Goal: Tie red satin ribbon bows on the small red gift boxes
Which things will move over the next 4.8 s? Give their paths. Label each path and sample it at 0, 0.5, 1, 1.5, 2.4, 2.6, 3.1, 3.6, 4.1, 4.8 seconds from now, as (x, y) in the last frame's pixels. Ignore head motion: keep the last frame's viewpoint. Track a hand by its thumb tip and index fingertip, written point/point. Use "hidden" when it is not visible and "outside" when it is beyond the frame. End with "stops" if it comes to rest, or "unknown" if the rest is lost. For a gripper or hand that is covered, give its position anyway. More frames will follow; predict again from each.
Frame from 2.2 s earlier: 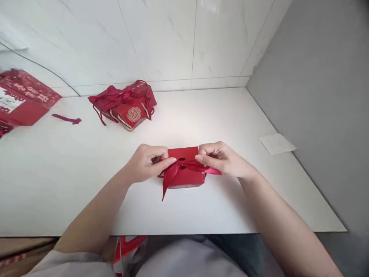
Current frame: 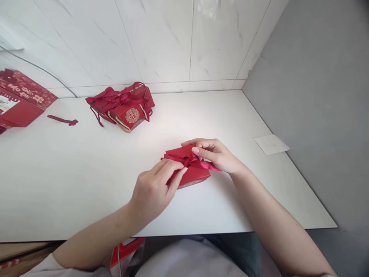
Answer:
small red gift box with satin bow: (187, 166) (187, 159) (185, 155) (186, 156) (188, 157) (189, 157) (193, 159) (193, 159) (194, 158) (199, 163)
left hand: (179, 172)/(182, 172) (187, 167)/(184, 171) (172, 163)/(170, 165) (171, 166)/(164, 173) (171, 165)/(168, 172) (173, 162)/(174, 170) (173, 167)/(172, 175) (176, 173)/(179, 181) (174, 157)/(173, 176) (176, 168)/(180, 183)
right hand: (193, 149)/(202, 162) (193, 140)/(196, 153) (197, 141)/(201, 154) (198, 140)/(202, 152) (203, 138)/(207, 153) (203, 142)/(207, 158) (203, 143)/(213, 154) (206, 137)/(208, 152) (209, 139)/(213, 152) (216, 144)/(221, 154)

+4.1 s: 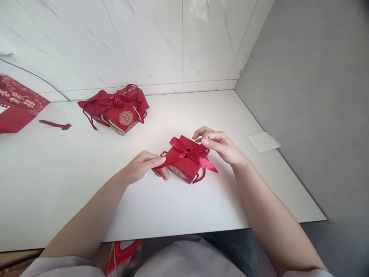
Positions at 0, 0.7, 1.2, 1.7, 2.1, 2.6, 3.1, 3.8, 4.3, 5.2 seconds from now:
small red gift box with satin bow: (186, 158) (191, 164) (191, 162) (190, 160) (191, 161) (194, 166) (193, 162) (189, 155) stops
left hand: (167, 159)/(167, 178) (170, 169)/(174, 184) (170, 165)/(174, 178) (170, 166)/(174, 179) (160, 137)/(158, 137) (196, 155)/(193, 155) (194, 152)/(192, 153) (172, 155)/(176, 138) (175, 149)/(175, 144) (176, 147)/(171, 153)
right hand: (200, 140)/(205, 152) (206, 144)/(213, 154) (203, 139)/(210, 149) (203, 137)/(211, 148) (201, 142)/(202, 138) (201, 144)/(202, 141) (202, 141)/(208, 134) (206, 140)/(198, 129) (214, 128)/(215, 144) (205, 151)/(211, 159)

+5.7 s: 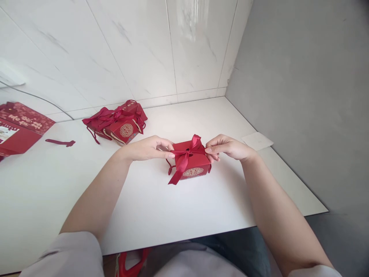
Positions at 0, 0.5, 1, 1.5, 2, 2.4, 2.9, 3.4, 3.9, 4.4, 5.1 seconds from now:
small red gift box with satin bow: (191, 160) (187, 160) (184, 159) (184, 160) (184, 158) (184, 158) (183, 145) (180, 140) (179, 137) (179, 137) (180, 140)
left hand: (175, 156)/(174, 159) (175, 153)/(170, 155) (183, 147)/(171, 148) (185, 149)/(167, 150) (186, 148)/(170, 154) (176, 145)/(174, 149) (178, 165)/(171, 118) (176, 153)/(168, 128) (175, 150)/(166, 127) stops
right hand: (205, 151)/(215, 160) (211, 156)/(222, 166) (201, 135)/(198, 142) (187, 153)/(179, 151) (201, 135)/(194, 129) (194, 142)/(188, 136) (195, 161)/(191, 127) (207, 146)/(195, 135) (198, 149)/(200, 153) (195, 160)/(193, 164) (207, 131)/(205, 133)

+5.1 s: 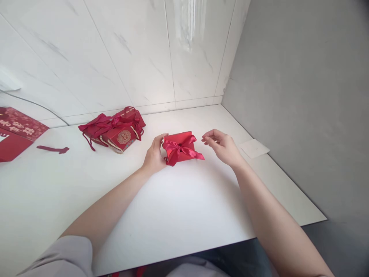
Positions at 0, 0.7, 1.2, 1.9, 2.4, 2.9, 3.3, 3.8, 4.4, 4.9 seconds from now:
small red gift box with satin bow: (179, 147) (179, 145) (179, 144) (181, 146) (180, 146) (183, 151) (185, 152) (184, 150) (183, 154) (181, 164)
left hand: (173, 157)/(168, 135) (177, 159)/(167, 137) (179, 162)/(169, 138) (179, 163)/(171, 139) (175, 157)/(167, 135) (178, 159)/(173, 137) (173, 159)/(174, 138) (179, 163)/(172, 136) (159, 136)/(168, 132) (170, 156)/(168, 156)
right hand: (207, 138)/(204, 140) (199, 145)/(192, 143) (196, 150)/(190, 131) (195, 147)/(191, 130) (187, 155)/(180, 142) (182, 165)/(183, 161) (189, 153)/(189, 154) (200, 138)/(203, 142) (195, 146)/(200, 148) (194, 150)/(195, 150)

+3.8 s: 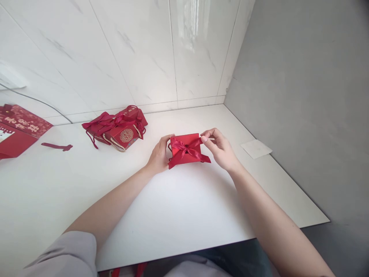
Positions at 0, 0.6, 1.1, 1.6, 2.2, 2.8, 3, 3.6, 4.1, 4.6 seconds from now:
small red gift box with satin bow: (186, 148) (185, 153) (183, 163) (182, 163) (184, 163) (184, 162) (185, 163) (185, 163) (188, 147) (187, 144)
left hand: (181, 162)/(175, 135) (162, 135)/(171, 130) (173, 155)/(170, 154) (170, 166)/(168, 157) (172, 153)/(172, 159) (171, 153)/(170, 158) (173, 153)/(169, 158) (165, 176)/(174, 137) (171, 167)/(178, 134) (177, 156)/(173, 133)
right hand: (203, 137)/(205, 141) (198, 145)/(202, 147) (196, 149)/(198, 149) (195, 153)/(203, 154) (198, 150)/(207, 159) (205, 154)/(212, 159) (205, 153)/(213, 159) (196, 179)/(189, 138) (194, 157)/(200, 125) (202, 152)/(196, 136)

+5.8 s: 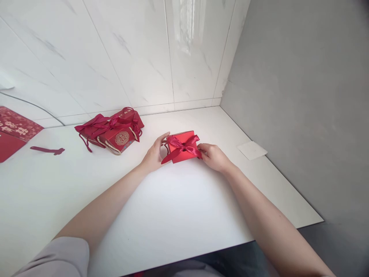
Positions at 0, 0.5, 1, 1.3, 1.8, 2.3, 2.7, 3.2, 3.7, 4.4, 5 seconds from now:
left hand: (174, 160)/(170, 134) (175, 162)/(169, 136) (172, 148)/(176, 143) (171, 149)/(177, 140) (172, 153)/(176, 141) (173, 152)/(182, 137) (172, 152)/(181, 137) (172, 152)/(181, 137) (171, 151)/(177, 138) (173, 158)/(171, 140) (163, 145)/(161, 153)
right hand: (204, 153)/(200, 158) (203, 154)/(199, 157) (190, 155)/(186, 144) (192, 152)/(186, 141) (192, 154)/(189, 140) (193, 153)/(189, 140) (192, 153)/(189, 140) (193, 153)/(190, 140) (192, 153)/(190, 140) (192, 163)/(193, 138) (193, 164)/(193, 139)

